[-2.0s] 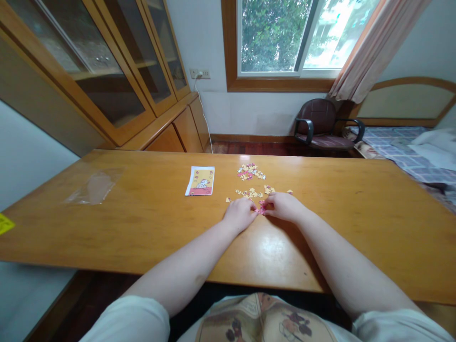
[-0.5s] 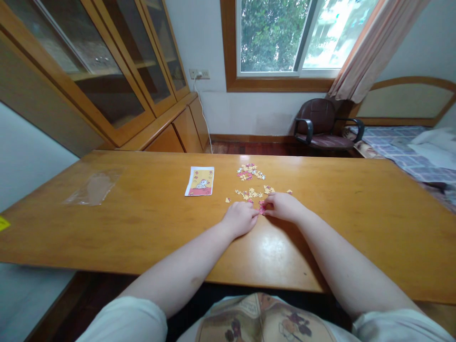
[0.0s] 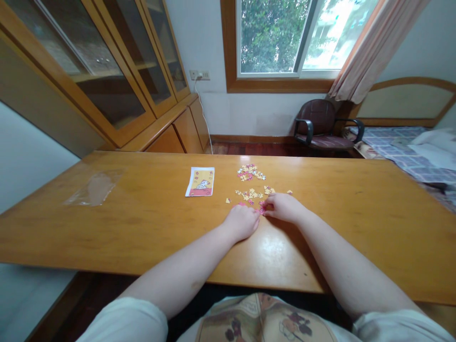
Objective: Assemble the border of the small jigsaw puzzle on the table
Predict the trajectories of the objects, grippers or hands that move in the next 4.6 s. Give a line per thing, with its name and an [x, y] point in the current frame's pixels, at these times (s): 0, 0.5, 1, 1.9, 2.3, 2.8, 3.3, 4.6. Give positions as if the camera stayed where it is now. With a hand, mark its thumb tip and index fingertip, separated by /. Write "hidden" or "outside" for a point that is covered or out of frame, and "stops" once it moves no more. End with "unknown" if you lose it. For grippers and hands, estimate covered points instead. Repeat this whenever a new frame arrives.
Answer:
pink puzzle edge piece: [242, 203] [242, 203] [242, 203] [242, 204] [240, 204] [250, 212] stops
left hand: [259, 219]/[255, 219] [264, 231]/[260, 229] [239, 209]/[233, 212] [241, 204]/[240, 205] [241, 205]/[238, 205] [251, 213]/[249, 214] [252, 212]/[252, 211] [248, 211]/[250, 210]

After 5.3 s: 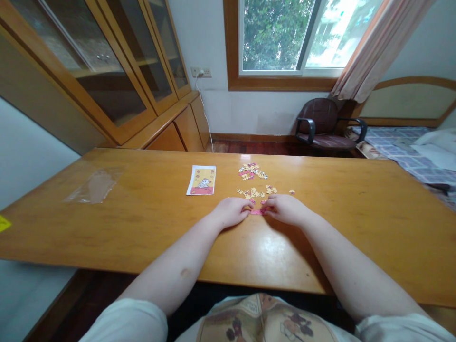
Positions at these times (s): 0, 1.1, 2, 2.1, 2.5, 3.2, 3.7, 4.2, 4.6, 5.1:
left hand: [248, 212]/[252, 209] [238, 213]/[235, 207] stops
right hand: [266, 211]/[263, 211] [255, 214]/[255, 213] [250, 215]/[250, 214] [250, 215]/[251, 214] [250, 214]/[251, 214] [257, 210]/[257, 210] [263, 214]/[262, 210] stops

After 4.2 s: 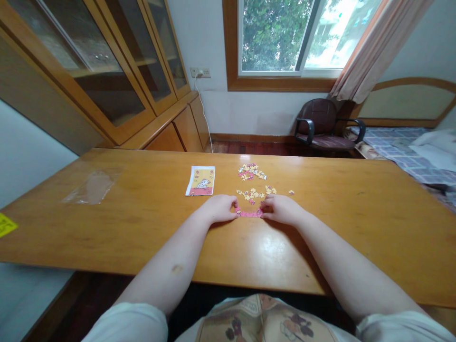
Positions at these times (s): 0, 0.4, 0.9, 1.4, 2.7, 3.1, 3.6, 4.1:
pink and yellow puzzle piece: [252, 201] [252, 201] [252, 201] [251, 202] [241, 204] stops
left hand: [238, 215]/[236, 209] [237, 216]/[237, 209] [237, 215]/[237, 208] [235, 205]/[236, 205] [237, 203]/[242, 201] [237, 203]/[240, 203] stops
right hand: [263, 215]/[262, 212] [263, 217]/[262, 212] [263, 216]/[262, 212] [253, 216]/[250, 204] [248, 219]/[244, 205] stops

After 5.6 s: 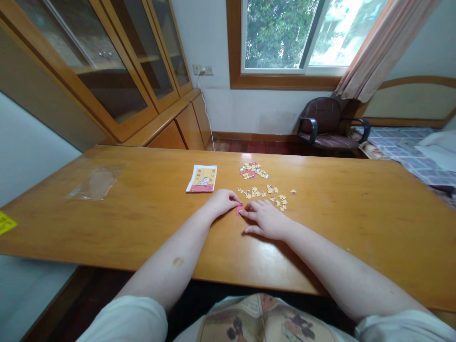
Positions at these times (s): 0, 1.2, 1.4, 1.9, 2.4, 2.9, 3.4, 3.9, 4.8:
left hand: [238, 205]/[239, 204] [241, 205]/[241, 204] [240, 207]/[239, 206] [239, 208]/[239, 206] [242, 203]/[242, 203] [263, 233]/[262, 213] stops
right hand: [244, 234]/[239, 213] [244, 236]/[240, 211] [244, 234]/[240, 211] [263, 220]/[263, 209] [265, 203]/[265, 203] [267, 201]/[265, 202] [266, 203]/[266, 206] stops

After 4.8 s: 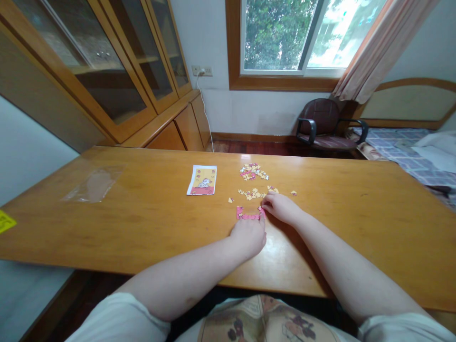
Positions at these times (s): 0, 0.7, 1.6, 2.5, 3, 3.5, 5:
left hand: [263, 233]/[261, 214] [264, 233]/[262, 215] [263, 225]/[260, 221] [278, 255]/[270, 222] [250, 222]/[246, 211] [242, 219]/[240, 211] [241, 223]/[239, 214]
right hand: [264, 206]/[263, 208] [271, 210]/[262, 213] [282, 198]/[281, 200] [276, 198]/[280, 202] [269, 211]/[269, 207] [263, 222]/[263, 212] [265, 225]/[264, 215]

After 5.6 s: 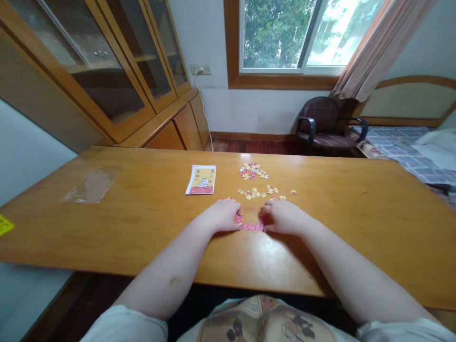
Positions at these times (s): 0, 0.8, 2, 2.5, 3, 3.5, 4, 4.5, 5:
yellow puzzle piece: [294, 192] [294, 192] [294, 192] [294, 192] [294, 192] [294, 192] [292, 191] [287, 190] [270, 190]
left hand: [240, 228]/[238, 217] [219, 200]/[221, 197] [231, 203]/[225, 199] [231, 198]/[231, 195] [233, 196]/[236, 189] [252, 210]/[256, 195] [244, 200]/[247, 189] [267, 204]/[260, 186] [267, 200]/[267, 186]
right hand: [265, 230]/[265, 220] [267, 231]/[263, 219] [292, 182]/[292, 185] [291, 182]/[290, 184] [288, 183]/[287, 186] [303, 186]/[298, 185] [295, 194]/[291, 194] [286, 190]/[287, 190] [271, 193]/[272, 195]

